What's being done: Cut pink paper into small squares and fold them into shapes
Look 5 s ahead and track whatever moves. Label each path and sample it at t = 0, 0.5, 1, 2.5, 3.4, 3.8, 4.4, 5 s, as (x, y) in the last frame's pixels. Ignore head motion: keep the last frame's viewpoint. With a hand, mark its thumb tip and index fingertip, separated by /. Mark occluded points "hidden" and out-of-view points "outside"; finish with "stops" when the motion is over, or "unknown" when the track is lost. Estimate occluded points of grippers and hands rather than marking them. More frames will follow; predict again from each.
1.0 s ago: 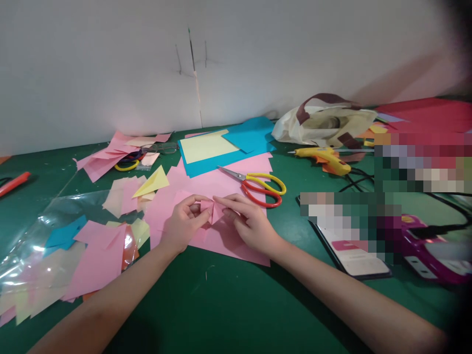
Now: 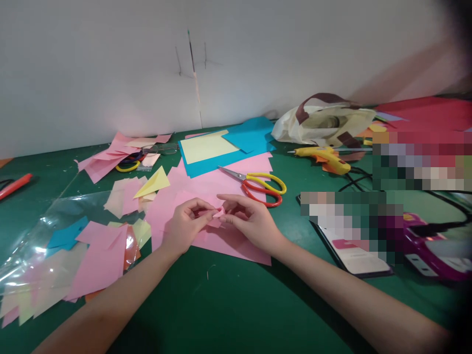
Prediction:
left hand: (217, 211)/(215, 212) (219, 216)/(217, 216) (214, 214)/(219, 214) (216, 209)/(211, 196) (219, 212)/(215, 199) (222, 218)/(220, 200) (221, 217)/(217, 196) (211, 205)/(211, 192)
right hand: (221, 218)/(216, 198) (220, 224)/(216, 202) (221, 219)/(217, 202) (222, 209)/(220, 213) (220, 212)/(218, 212) (221, 212)/(223, 221) (221, 212)/(220, 219) (220, 214)/(221, 205)

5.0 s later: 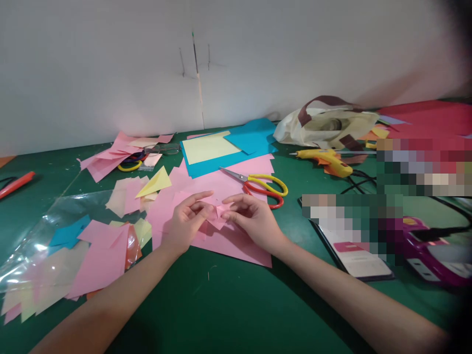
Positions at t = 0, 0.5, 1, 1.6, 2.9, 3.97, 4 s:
left hand: (213, 206)/(213, 192) (219, 211)/(215, 192) (214, 208)/(213, 192) (212, 204)/(212, 192) (220, 211)/(211, 190) (220, 211)/(221, 207) (219, 210)/(221, 207)
right hand: (222, 215)/(222, 206) (226, 210)/(227, 209) (226, 212)/(222, 211) (228, 216)/(219, 216) (223, 210)/(223, 214) stops

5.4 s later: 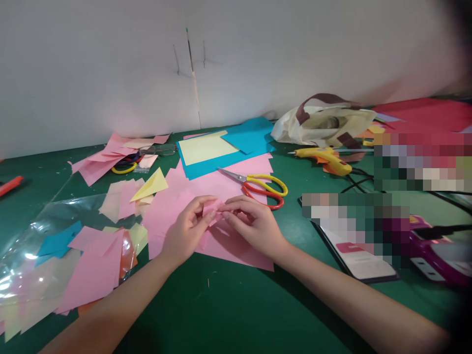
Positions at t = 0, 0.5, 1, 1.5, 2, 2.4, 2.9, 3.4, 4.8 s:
left hand: (215, 211)/(218, 201) (217, 214)/(220, 210) (217, 215)/(223, 212) (215, 214)/(222, 210) (217, 214)/(222, 212) (217, 214)/(220, 213) (215, 222)/(227, 210) (216, 219)/(224, 210) (211, 207)/(212, 195)
right hand: (226, 214)/(220, 213) (225, 215)/(221, 214) (224, 213)/(224, 221) (225, 210)/(229, 224) (219, 219)/(222, 226) (220, 219)/(222, 229) (226, 212)/(235, 226) (227, 208)/(233, 227) (227, 216)/(221, 221)

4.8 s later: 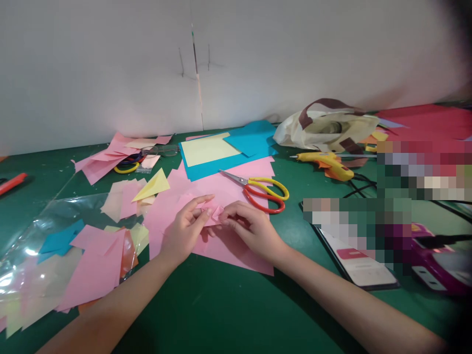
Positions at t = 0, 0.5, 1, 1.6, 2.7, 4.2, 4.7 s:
small folded pink paper: (214, 214) (216, 213) (217, 213) (217, 215) (220, 217) stops
left hand: (212, 209)/(213, 197) (221, 215)/(216, 197) (223, 221)/(211, 191) (213, 217)/(220, 201) (218, 216)/(222, 208) (220, 219)/(223, 217) (216, 216)/(219, 214)
right hand: (228, 219)/(222, 224) (225, 216)/(237, 217) (227, 215)/(244, 216) (230, 219)/(223, 204) (228, 216)/(222, 215) stops

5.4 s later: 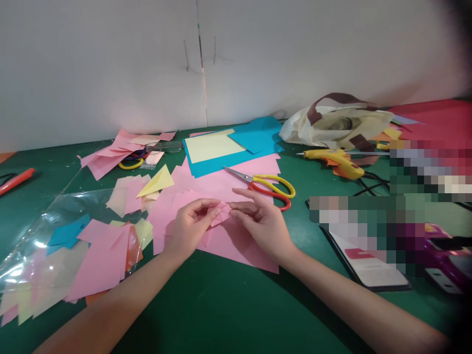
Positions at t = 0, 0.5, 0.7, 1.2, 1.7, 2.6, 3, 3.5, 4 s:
left hand: (221, 209)/(220, 204) (223, 215)/(223, 207) (222, 213)/(217, 195) (222, 212)/(211, 187) (218, 212)/(213, 198) (227, 217)/(216, 208) (225, 217)/(218, 203) (225, 215)/(218, 203) (220, 218)/(228, 210)
right hand: (234, 212)/(232, 192) (227, 215)/(223, 214) (229, 214)/(227, 218) (233, 211)/(234, 211) (233, 217)/(226, 214) (233, 215)/(234, 212) (228, 216)/(233, 209) (230, 213)/(236, 208) (234, 207)/(228, 209)

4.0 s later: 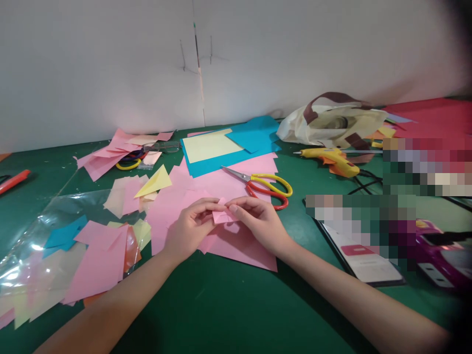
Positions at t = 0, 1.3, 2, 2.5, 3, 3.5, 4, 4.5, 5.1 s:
left hand: (218, 218)/(225, 210) (225, 217)/(222, 208) (222, 215)/(218, 209) (222, 214)/(220, 214) (223, 214)/(221, 212) (219, 209)/(210, 204) (218, 211)/(221, 208) (224, 216)/(219, 219) (226, 221)/(220, 226)
right hand: (232, 207)/(226, 209) (231, 216)/(228, 218) (226, 216)/(227, 203) (228, 214)/(225, 216) (226, 218)/(227, 222) (223, 230)/(224, 221) (225, 220)/(222, 214) (225, 219)/(224, 216) (226, 219)/(232, 209)

